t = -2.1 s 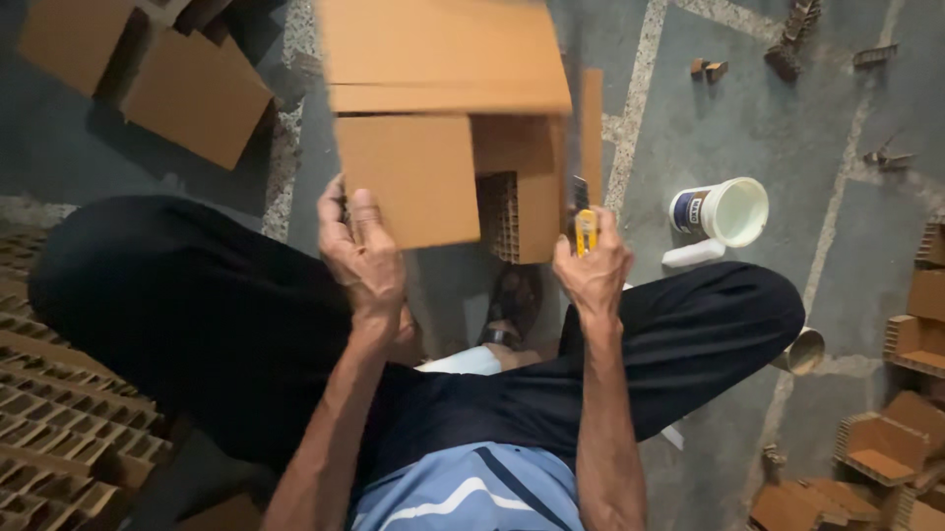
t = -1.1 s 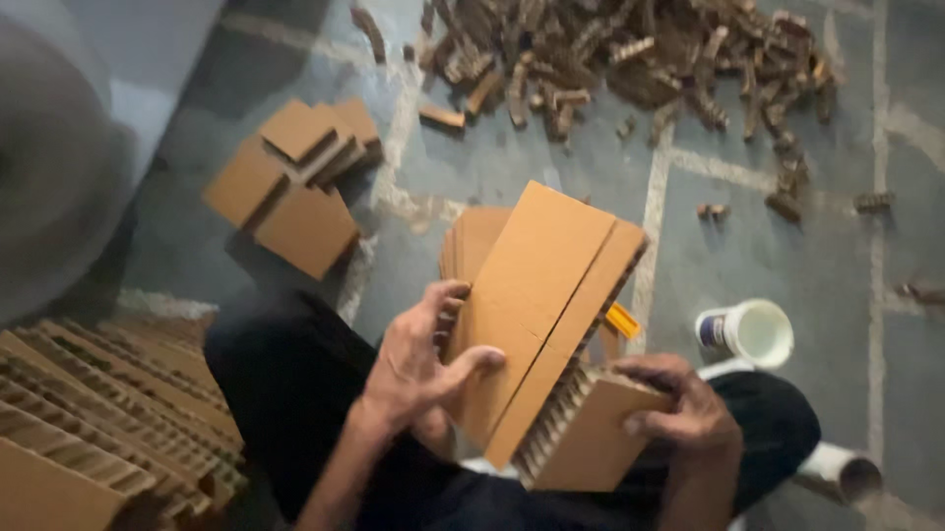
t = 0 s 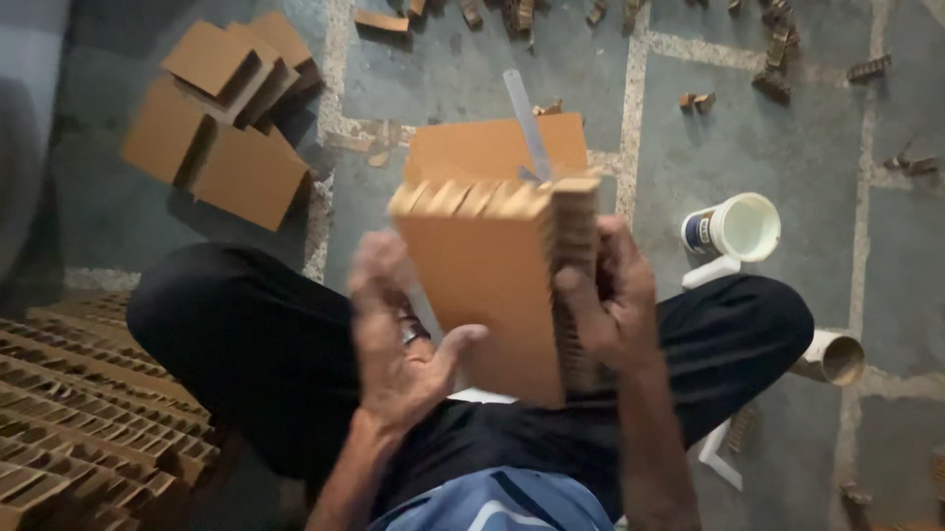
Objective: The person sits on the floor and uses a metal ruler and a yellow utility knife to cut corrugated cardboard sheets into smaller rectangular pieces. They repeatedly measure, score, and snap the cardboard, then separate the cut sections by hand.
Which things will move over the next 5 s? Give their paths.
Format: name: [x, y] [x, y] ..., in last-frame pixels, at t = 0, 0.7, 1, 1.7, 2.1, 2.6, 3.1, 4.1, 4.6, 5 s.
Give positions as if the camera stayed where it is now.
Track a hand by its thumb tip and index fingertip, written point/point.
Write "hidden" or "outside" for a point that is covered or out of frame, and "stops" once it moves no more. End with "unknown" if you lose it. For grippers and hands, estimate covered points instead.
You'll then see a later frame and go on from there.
notched honeycomb cardboard sheet: [495, 288] [519, 333] [511, 334] [494, 352] [495, 347] [516, 345] [548, 313] [547, 325] [533, 343] [533, 329]
narrow honeycomb cardboard strip: hidden [520, 333] [508, 325] [507, 318] [510, 299] [509, 299] [713, 254] hidden hidden hidden
narrow honeycomb cardboard strip: hidden hidden hidden hidden hidden hidden hidden [577, 320] [589, 303] [580, 304]
left hand: [479, 334]/[382, 246] [521, 394]/[505, 363] [510, 395]/[490, 369] [500, 400]/[485, 377] [496, 389]/[495, 357] [496, 394]/[501, 363] [505, 395]/[488, 368] [500, 400]/[484, 383] [503, 403]/[485, 385] [494, 405]/[477, 365]
right hand: [556, 275]/[559, 238] [520, 321]/[504, 306] [517, 324]/[499, 312] [529, 339]/[512, 310] [510, 337]/[513, 290] [539, 350]/[549, 314] [665, 280]/[667, 279] [573, 321]/[580, 303] [581, 285]/[582, 276] [583, 314]/[591, 287]

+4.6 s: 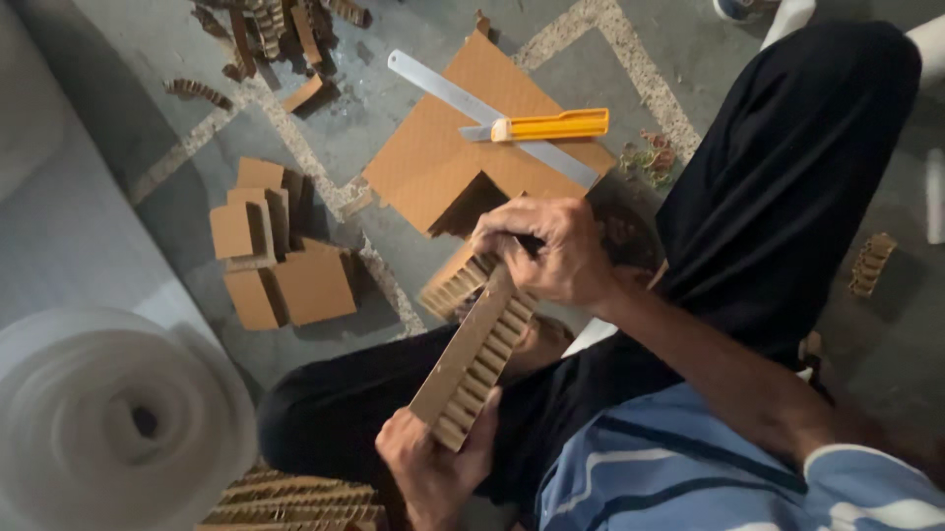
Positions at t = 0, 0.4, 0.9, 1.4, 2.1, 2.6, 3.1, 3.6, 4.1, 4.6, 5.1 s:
notched honeycomb cardboard sheet: [470, 332] [452, 325] [471, 306] [462, 332] [453, 279] [470, 276] [461, 277] [478, 315] [460, 279] [464, 299] [457, 245]
narrow honeycomb cardboard strip: [509, 246] [500, 256] [613, 49] hidden hidden hidden hidden hidden hidden hidden hidden
narrow honeycomb cardboard strip: hidden hidden hidden hidden hidden hidden hidden [397, 316] [434, 307] [456, 311] [531, 166]
left hand: [491, 396]/[461, 392] [462, 416]/[425, 391] [472, 425]/[438, 403] [460, 389]/[430, 341] [408, 339]/[406, 326] [425, 341]/[408, 326] [443, 355]/[409, 333] [438, 347]/[331, 319] [463, 346]/[365, 324] [475, 367]/[451, 338] [459, 341]/[428, 308]
right hand: [486, 238]/[480, 229] [515, 259]/[493, 234] [601, 87]/[593, 110] [486, 383]/[412, 236] [482, 284]/[465, 242] [500, 285]/[476, 260] [491, 268]/[480, 176] [468, 376]/[425, 304] [467, 318]/[433, 287] [477, 322]/[439, 300] [541, 135]/[526, 160]

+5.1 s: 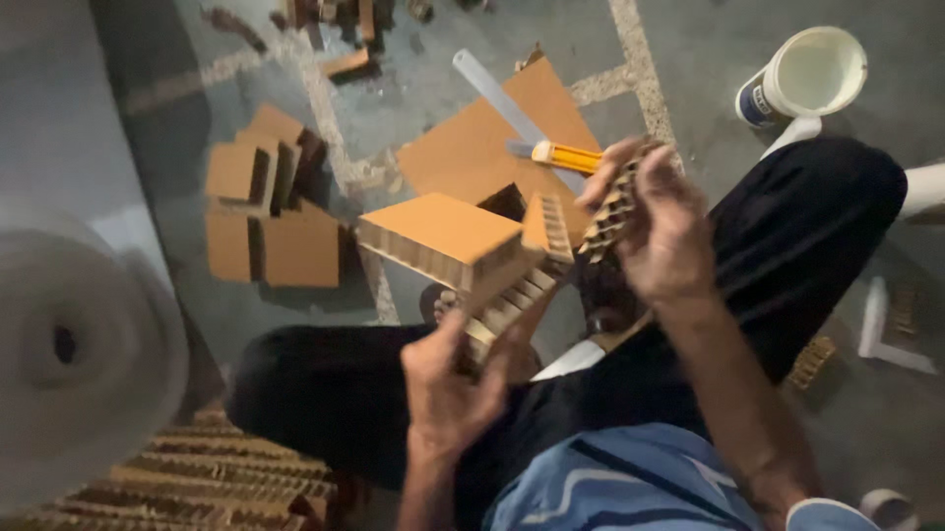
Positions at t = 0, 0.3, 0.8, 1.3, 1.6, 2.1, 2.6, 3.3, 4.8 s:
yellow utility knife: [570, 158] [570, 158] [570, 158] [570, 158] [570, 158] [574, 147] [499, 152] [501, 139] [633, 194]
metal ruler: [524, 127] [524, 127] [524, 127] [524, 127] [524, 127] [517, 145] [472, 114] stops
notched honeycomb cardboard sheet: [480, 268] [461, 283] [571, 147] [262, 260] stops
narrow honeycomb cardboard strip: [616, 207] [598, 258] hidden hidden hidden hidden hidden hidden hidden
left hand: [513, 345]/[493, 307] [451, 352]/[378, 274] [372, 311]/[345, 255] [162, 373]/[43, 432] [353, 259]/[281, 234] [516, 224]/[453, 140] [516, 218]/[458, 139] stops
right hand: [632, 183]/[614, 200] [608, 245]/[600, 241] [469, 238]/[455, 206] [378, 289]/[389, 241] [469, 312]/[458, 295] [578, 163]/[572, 139] [500, 157]/[490, 131] [505, 146]/[498, 138] [621, 241]/[623, 157]

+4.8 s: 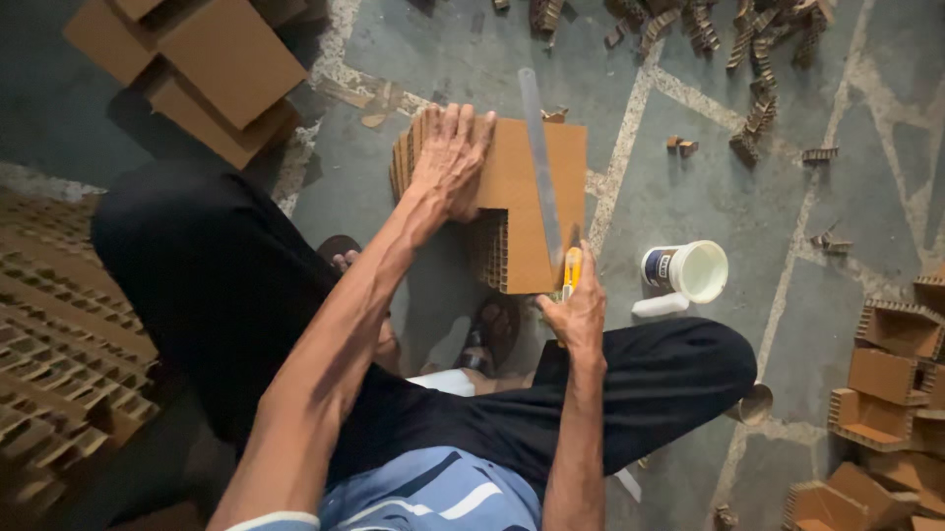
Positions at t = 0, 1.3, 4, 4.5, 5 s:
yellow utility knife: [571, 271] [520, 260] [521, 278] stops
metal ruler: [542, 174] [504, 178] [508, 207] stops
left hand: [468, 213]/[485, 116] [493, 231]/[508, 128] unknown
right hand: [537, 297]/[585, 242] [503, 269]/[520, 263] [503, 279]/[513, 264] stops

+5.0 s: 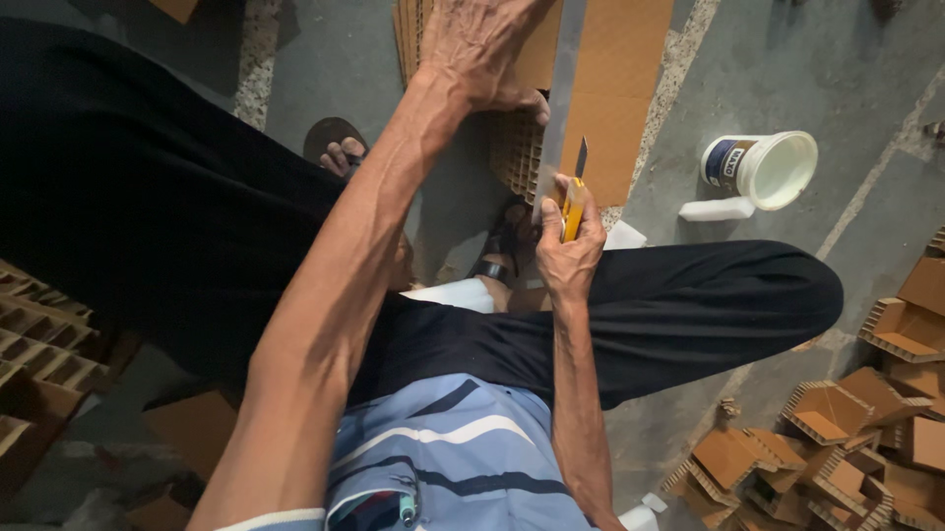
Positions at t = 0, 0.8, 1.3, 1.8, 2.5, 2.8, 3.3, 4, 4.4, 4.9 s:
yellow utility knife: [573, 211] [576, 210] [573, 211] [566, 208] [574, 214] [606, 150] [593, 27] [593, 47] [582, 183] [571, 256]
metal ruler: [558, 99] [561, 97] [559, 97] [559, 90] [567, 90] [566, 58] [564, 51] [561, 50] [569, 55] [565, 66]
right hand: [546, 200]/[560, 178] [548, 199]/[563, 180] [546, 200]/[559, 180] [542, 199]/[553, 178] [560, 201]/[570, 183] [601, 150]/[612, 124] [589, 25]/outside [592, 43]/[590, 3] [573, 175]/[575, 142] [558, 256]/[560, 226]

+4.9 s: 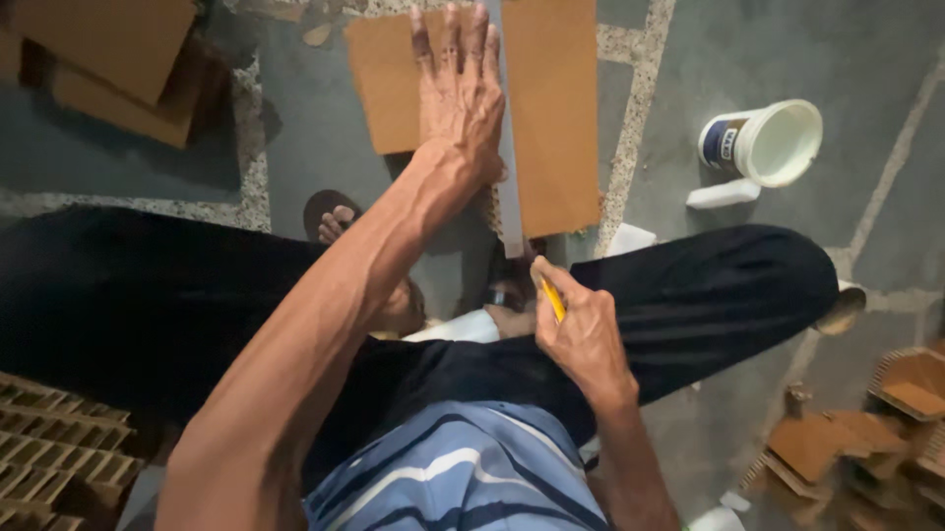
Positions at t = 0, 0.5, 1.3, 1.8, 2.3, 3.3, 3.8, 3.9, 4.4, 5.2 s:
yellow utility knife: [552, 296] [552, 261] [612, 233] [529, 72] [536, 111] [561, 288] [506, 90] [509, 91] [517, 154] [601, 310]
metal ruler: [505, 125] [501, 138] [544, 56] [544, 56] [544, 56] [544, 56] [544, 56] [544, 56] [544, 56] [584, 159]
notched honeycomb cardboard sheet: [495, 100] [495, 100] [482, 118] [479, 112] [488, 112] [488, 112] [488, 112] [488, 112] [488, 112] [503, 128]
left hand: [493, 176]/[490, 22] [499, 188]/[489, 38] [475, 158]/[465, 28] [470, 153]/[465, 22] [465, 149]/[469, 19] [474, 151]/[459, 17] [466, 146]/[451, 15] [464, 147]/[451, 14] [463, 141]/[448, 5] [499, 180]/[425, 37]
right hand: [539, 299]/[537, 269] [527, 250]/[547, 254] [605, 208]/[612, 177] [523, 63]/[518, 41] [530, 107]/[527, 103] [548, 281]/[550, 239] [496, 78]/[502, 42] [498, 78]/[500, 42] [514, 165]/[514, 138] [587, 259]/[604, 268]

